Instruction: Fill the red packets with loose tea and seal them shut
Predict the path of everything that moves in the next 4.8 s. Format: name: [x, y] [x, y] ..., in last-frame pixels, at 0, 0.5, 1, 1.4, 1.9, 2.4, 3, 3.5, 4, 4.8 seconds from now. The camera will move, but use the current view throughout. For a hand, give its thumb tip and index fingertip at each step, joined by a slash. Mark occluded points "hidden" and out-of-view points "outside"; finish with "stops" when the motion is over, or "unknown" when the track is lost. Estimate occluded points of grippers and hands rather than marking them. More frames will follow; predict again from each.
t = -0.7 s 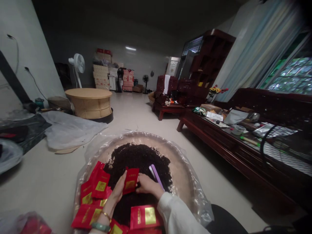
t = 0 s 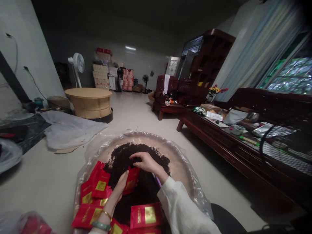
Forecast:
red tea packet with gold label: [131, 181] [131, 181] [130, 181] [137, 169] [138, 175] [137, 180] [136, 186] [136, 190] [135, 193] [131, 188]
left hand: [129, 170]/[134, 171] [129, 168]/[135, 171] [128, 168]/[136, 173] [123, 165]/[129, 163] [131, 170]/[132, 163] [138, 173]/[136, 165] [141, 177]/[140, 172] [145, 193]/[144, 182] [142, 195]/[141, 184] [142, 186]/[136, 182]
right hand: [134, 164]/[129, 159] [133, 164]/[127, 163] [135, 160]/[133, 161] [138, 159]/[137, 161] [141, 161]/[139, 162] [140, 163]/[139, 164] [137, 167]/[138, 171] [142, 177]/[139, 176] [141, 184]/[137, 183] [141, 169]/[138, 167]

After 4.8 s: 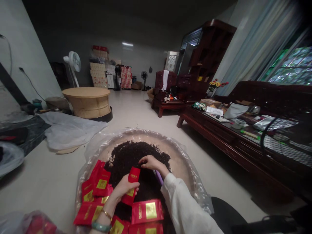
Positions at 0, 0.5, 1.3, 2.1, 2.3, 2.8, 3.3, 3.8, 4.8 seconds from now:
red tea packet with gold label: [131, 186] [134, 182] [135, 183] [137, 187] [137, 190] [138, 191] [139, 192] [140, 196] [138, 190]
purple handheld heat sealer: [158, 176] [157, 174] [156, 170] [148, 168] [144, 173] [144, 172] [145, 172] [145, 173] [159, 173]
left hand: [142, 183]/[136, 179] [137, 169]/[139, 171] [141, 175]/[140, 172] [145, 181]/[143, 178] [145, 182]/[144, 178] [144, 177]/[145, 181] [143, 176]/[143, 176] [146, 179]/[145, 179] [138, 169]/[137, 174]
right hand: [141, 167]/[138, 165] [136, 167]/[136, 166] [156, 179]/[159, 175] [147, 171]/[145, 169] [144, 176]/[145, 176] [145, 174]/[145, 176] [145, 174]/[146, 178] [144, 175]/[145, 177] [159, 176]/[160, 178]

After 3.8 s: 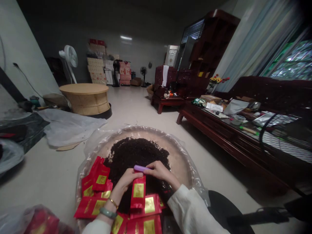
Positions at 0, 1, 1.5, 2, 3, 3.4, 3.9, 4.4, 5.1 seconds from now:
red tea packet with gold label: [138, 190] [137, 185] [140, 185] [144, 203] [147, 208] [149, 207] [150, 208] [155, 211] hidden
purple handheld heat sealer: [143, 169] [157, 169] [158, 173] stops
left hand: [144, 175]/[143, 174] [137, 165]/[135, 170] [135, 166]/[133, 172] [138, 185]/[131, 195] [143, 197]/[142, 193] [145, 203]/[144, 197] [148, 194]/[148, 193] [151, 196]/[153, 195] [156, 200]/[161, 202]
right hand: [143, 171]/[144, 173] [158, 172]/[158, 173] [143, 183]/[141, 175] [147, 203]/[141, 198] [143, 196]/[143, 199] [150, 193]/[147, 193] [150, 187]/[147, 188] [155, 184]/[152, 184] [163, 202]/[159, 199]

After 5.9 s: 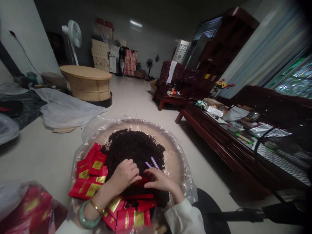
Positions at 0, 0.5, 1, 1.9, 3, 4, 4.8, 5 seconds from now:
red tea packet with gold label: [141, 181] [143, 172] [130, 166] [133, 159] [127, 161] [123, 159] stops
left hand: [142, 176]/[136, 176] [137, 173]/[131, 177] [117, 159]/[115, 166] [129, 164]/[131, 155] [127, 154]/[132, 159] [122, 154]/[127, 157] stops
right hand: [144, 189]/[142, 174] [140, 179]/[141, 163] [140, 162]/[141, 162] [135, 148]/[135, 159] [131, 144]/[129, 147] [136, 158]/[133, 154] [127, 147]/[123, 143] [128, 144]/[124, 142]

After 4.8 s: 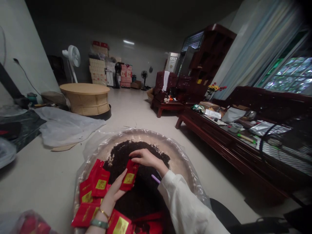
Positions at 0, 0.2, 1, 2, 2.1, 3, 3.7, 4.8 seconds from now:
purple handheld heat sealer: [156, 179] [156, 179] [156, 179] [156, 179] [156, 179] [156, 179] hidden [156, 167]
red tea packet with gold label: [130, 176] [129, 175] [129, 176] [129, 177] [129, 177] [133, 177] [134, 174] [133, 184]
left hand: [129, 169]/[133, 172] [128, 169]/[132, 172] [128, 169]/[131, 171] [129, 170]/[133, 172] [128, 170]/[133, 173] [137, 181]/[138, 176] [140, 184]/[139, 179] [138, 178]/[137, 175]
right hand: [132, 160]/[127, 157] [133, 157]/[129, 155] [144, 174]/[139, 171] [131, 169]/[132, 169] [134, 168]/[131, 167] [134, 162]/[137, 165] [132, 168]/[133, 167] [157, 173]/[155, 163]

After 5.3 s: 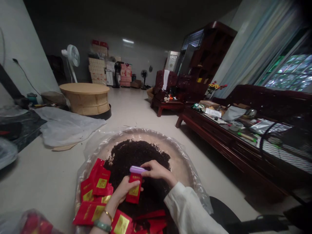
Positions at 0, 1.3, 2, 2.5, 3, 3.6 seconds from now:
purple handheld heat sealer: [139, 170] [141, 169] [143, 170] [158, 172] stops
red tea packet with gold label: [134, 188] [133, 189] [135, 197] [140, 180] [145, 179] [153, 187]
left hand: [140, 181]/[141, 178] [139, 174]/[141, 177] [143, 177]/[139, 179] [130, 165]/[128, 174] [135, 171]/[134, 173] [141, 175]/[143, 181]
right hand: [142, 175]/[138, 169] [142, 173]/[138, 170] [145, 173]/[141, 169] [160, 175]/[159, 170] [152, 174]/[158, 181] [162, 177]/[161, 178]

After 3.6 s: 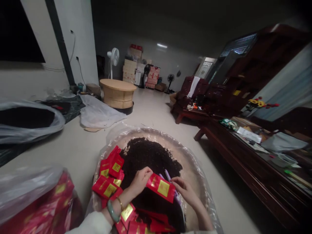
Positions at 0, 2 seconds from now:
left hand: [152, 172]/[153, 178] [132, 167]/[134, 168]
right hand: [171, 182]/[170, 183] [126, 164]/[125, 162]

